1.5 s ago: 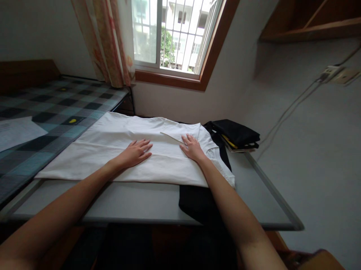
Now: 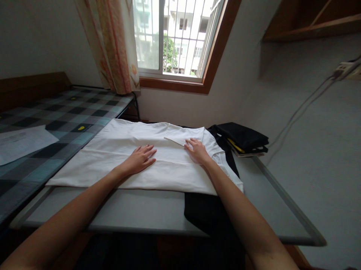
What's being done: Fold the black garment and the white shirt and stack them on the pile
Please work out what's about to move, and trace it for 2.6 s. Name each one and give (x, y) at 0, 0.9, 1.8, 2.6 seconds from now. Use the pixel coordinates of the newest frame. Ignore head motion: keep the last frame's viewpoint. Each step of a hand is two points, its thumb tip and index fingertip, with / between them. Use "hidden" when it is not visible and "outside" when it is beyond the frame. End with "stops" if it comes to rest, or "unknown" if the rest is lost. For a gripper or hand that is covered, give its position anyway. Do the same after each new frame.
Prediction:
left hand: (155, 159)/(156, 151) (130, 126)/(136, 124) (94, 130)/(93, 132) (76, 139)/(76, 136)
right hand: (185, 145)/(185, 140) (199, 130)/(197, 127) (214, 139)/(212, 141) (220, 155)/(219, 157)

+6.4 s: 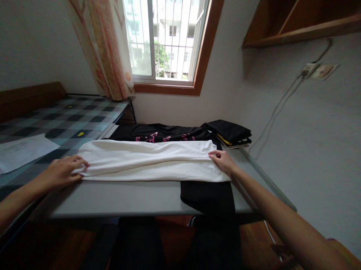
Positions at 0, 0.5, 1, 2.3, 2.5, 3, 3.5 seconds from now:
left hand: (81, 173)/(88, 169) (151, 161)/(155, 157) (131, 142)/(132, 140) (84, 145)/(79, 148) (80, 139)/(77, 140) (118, 170)/(122, 169) (88, 162)/(92, 162)
right hand: (209, 155)/(208, 155) (186, 154)/(185, 146) (202, 148)/(200, 149) (191, 152)/(191, 146) (192, 152)/(191, 147) (187, 163)/(185, 158) (199, 154)/(197, 155)

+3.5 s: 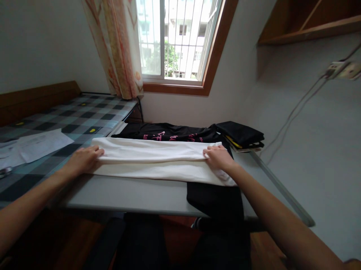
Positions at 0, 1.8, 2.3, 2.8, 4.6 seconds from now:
left hand: (99, 157)/(103, 157) (106, 141)/(97, 143) (100, 134)/(97, 137) (107, 132)/(98, 129) (99, 144)/(90, 153)
right hand: (207, 156)/(205, 156) (153, 145)/(153, 144) (148, 138)/(149, 138) (162, 150)/(163, 143) (208, 150)/(207, 148)

